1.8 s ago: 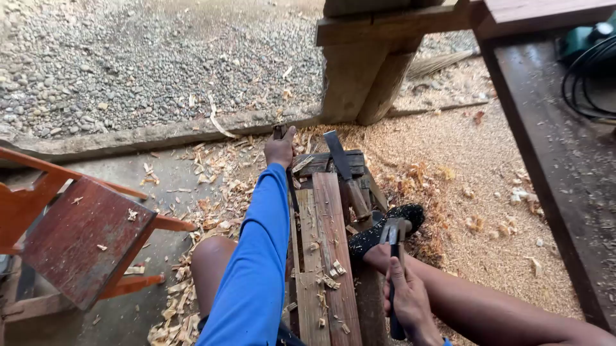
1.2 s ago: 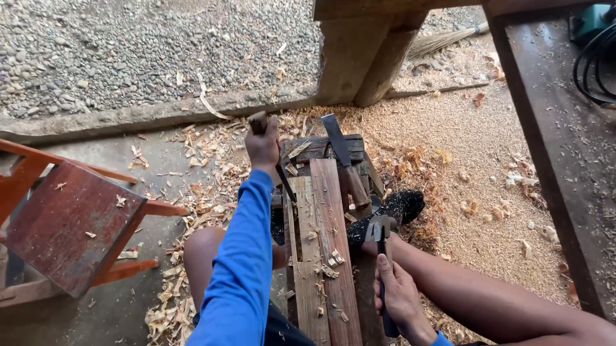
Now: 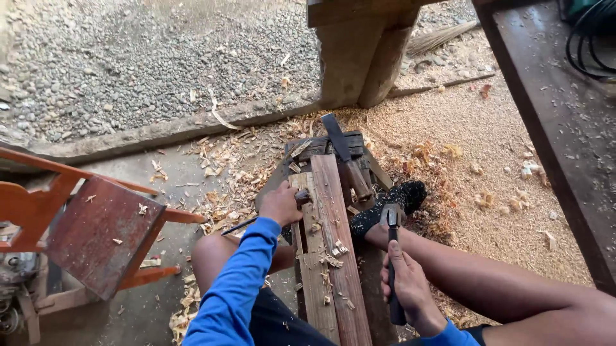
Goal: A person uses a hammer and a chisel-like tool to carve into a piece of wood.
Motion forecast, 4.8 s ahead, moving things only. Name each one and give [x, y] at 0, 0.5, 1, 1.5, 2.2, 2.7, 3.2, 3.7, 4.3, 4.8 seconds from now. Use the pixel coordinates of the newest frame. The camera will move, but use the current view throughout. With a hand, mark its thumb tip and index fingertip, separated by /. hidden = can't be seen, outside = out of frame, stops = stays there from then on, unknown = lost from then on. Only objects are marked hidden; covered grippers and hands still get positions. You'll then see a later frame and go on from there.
claw hammer with black handle: [394, 259] [400, 259] [397, 260] [400, 260] [400, 268] [410, 260] [415, 255] [412, 259] [398, 264] [398, 275]
narrow chisel with wooden handle: [269, 213] [269, 215] [293, 203] [280, 209] [284, 225] [340, 187] [327, 197] stops
wide chisel with thick wooden handle: [346, 159] [346, 159] [346, 159] [346, 159] [346, 159] [346, 159] [346, 159] [337, 161] [246, 173] [281, 156]
left hand: [301, 213]/[294, 198] [296, 213]/[292, 198] [304, 203]/[294, 201] [297, 190]/[292, 192] [313, 247]/[312, 238] [355, 206]/[361, 204] [361, 183]/[367, 174] [359, 191]/[366, 187] [248, 152]/[235, 140] [297, 160]/[277, 133]
right hand: [395, 245]/[385, 265] [402, 242]/[390, 263] [399, 243]/[387, 265] [403, 244]/[389, 265] [402, 251]/[390, 273] [414, 245]/[398, 264] [417, 249]/[403, 268] [413, 255]/[403, 274] [395, 257]/[388, 278] [400, 258]/[389, 278]

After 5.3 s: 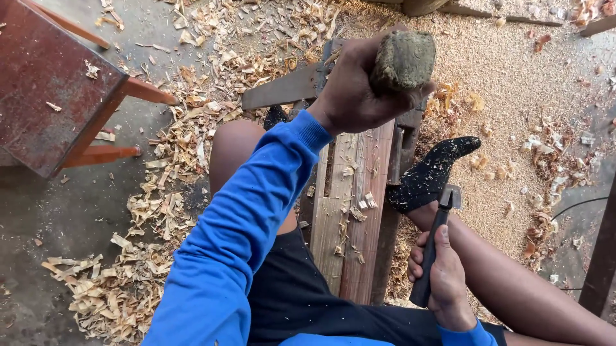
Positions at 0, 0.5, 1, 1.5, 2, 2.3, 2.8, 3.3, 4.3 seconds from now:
claw hammer with black handle: [434, 240] [432, 239] outside outside [428, 245] [427, 254] [509, 233] [467, 144] [426, 252]
wide chisel with thick wooden handle: [387, 82] [392, 91] [355, 82] [346, 80] [326, 121] [346, 118] [350, 111] [344, 95] [320, 138]
left hand: [427, 92]/[421, 64] [421, 105]/[425, 74] [393, 101]/[392, 78] [383, 96]/[373, 88] [371, 145]/[353, 121] [384, 144]/[381, 126] [384, 138]/[380, 127] [374, 122]/[368, 111] [360, 164]/[350, 153]
right hand: [447, 229]/[421, 242] [444, 225]/[418, 240] [595, 217]/[528, 185] [481, 163]/[473, 163] [416, 244]/[407, 252] [426, 254]/[409, 258] [505, 261]/[472, 245] [444, 189]/[443, 187] [422, 251]/[409, 258]

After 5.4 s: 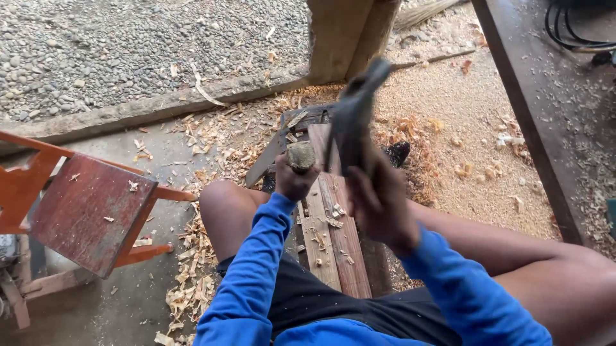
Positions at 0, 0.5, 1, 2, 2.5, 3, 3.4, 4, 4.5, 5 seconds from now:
claw hammer with black handle: [356, 139] [330, 178] [372, 221] [374, 216] [413, 223] [396, 212] [374, 136] [459, 100] [445, 103] [407, 193]
wide chisel with thick wooden handle: [300, 165] [302, 177] [307, 179] [302, 187] [266, 126] [270, 132] [270, 139] [291, 140] [297, 141] [273, 157]
left hand: [320, 164]/[316, 163] [320, 175]/[310, 164] [328, 179]/[323, 170] [318, 176]/[314, 170] [287, 117]/[268, 112] [290, 120]/[285, 125] [289, 125]/[286, 128] [305, 135]/[298, 124] [310, 134]/[302, 121] [278, 144]/[286, 149]
right hand: [364, 167]/[354, 158] [339, 190]/[346, 180] [364, 233]/[368, 244] [366, 232]/[370, 229] [412, 222]/[408, 242] [394, 212]/[391, 230] [377, 154]/[373, 156] [339, 190]/[360, 166] [331, 182]/[365, 154] [405, 206]/[412, 221]

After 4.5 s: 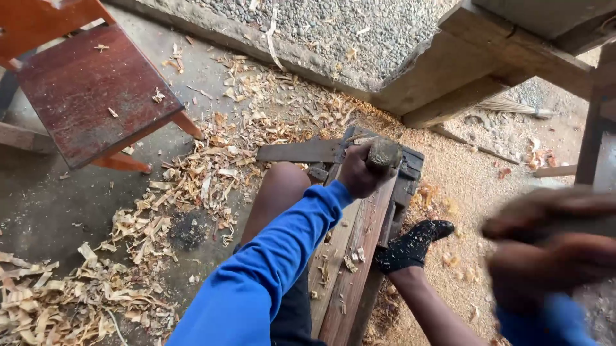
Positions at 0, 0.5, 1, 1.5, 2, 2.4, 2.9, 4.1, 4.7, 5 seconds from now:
claw hammer with black handle: [563, 229] [446, 273] [435, 293] [570, 285] [592, 292] [407, 244] [435, 292] [587, 300] [412, 302] [422, 307]
wide chisel with thick wooden handle: [377, 163] [339, 162] [342, 183] [360, 183] [367, 185] [333, 207] [346, 219] [362, 194] [340, 247] [325, 239]
left hand: [395, 166]/[395, 148] [353, 153]/[356, 161] [369, 182]/[359, 170] [384, 188]/[378, 176] [383, 191]/[383, 178] [357, 200]/[351, 199] [379, 219]/[369, 213] [382, 199]/[380, 183] [368, 237]/[357, 237] [356, 235]/[341, 224]
right hand: [383, 222]/[434, 216] [439, 286]/[434, 301] [431, 296]/[417, 307] [428, 269]/[425, 275] [377, 224]/[431, 214] [400, 273]/[414, 270] [432, 302]/[417, 308] [384, 242]/[391, 237] [402, 317]/[396, 326] [419, 316]/[406, 323]

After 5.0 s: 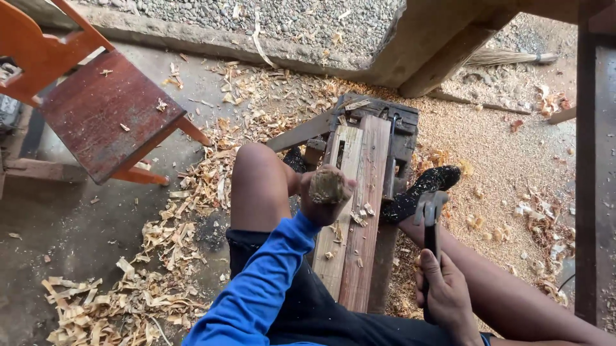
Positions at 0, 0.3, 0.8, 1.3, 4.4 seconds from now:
claw hammer with black handle: [430, 245] [424, 248] [446, 205] [389, 170] hidden
wide chisel with thick wooden handle: [326, 192] [330, 188] [343, 171] [353, 176] hidden
left hand: [353, 184]/[338, 175] [357, 182]/[339, 173] [367, 166]/[360, 161] [371, 171]/[362, 148] [367, 160]/[353, 153]
right hand: [428, 253]/[418, 265] [419, 254]/[413, 269] [444, 233]/[436, 238] [389, 214]/[398, 208] [366, 98]/[364, 113]

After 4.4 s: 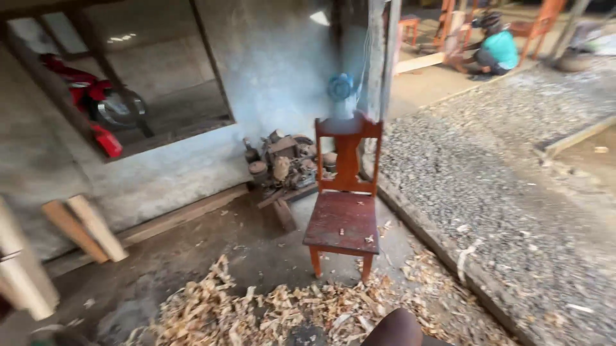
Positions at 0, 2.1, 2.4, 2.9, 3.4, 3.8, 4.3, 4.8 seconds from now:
narrow chisel with wooden handle: outside outside outside outside outside outside [458, 296] [451, 336]
left hand: outside [541, 322]/[546, 296] outside/[584, 324] outside outside outside [479, 287]/[474, 280] [463, 343]/[449, 343]
right hand: [513, 310]/[501, 320] outside outside unknown

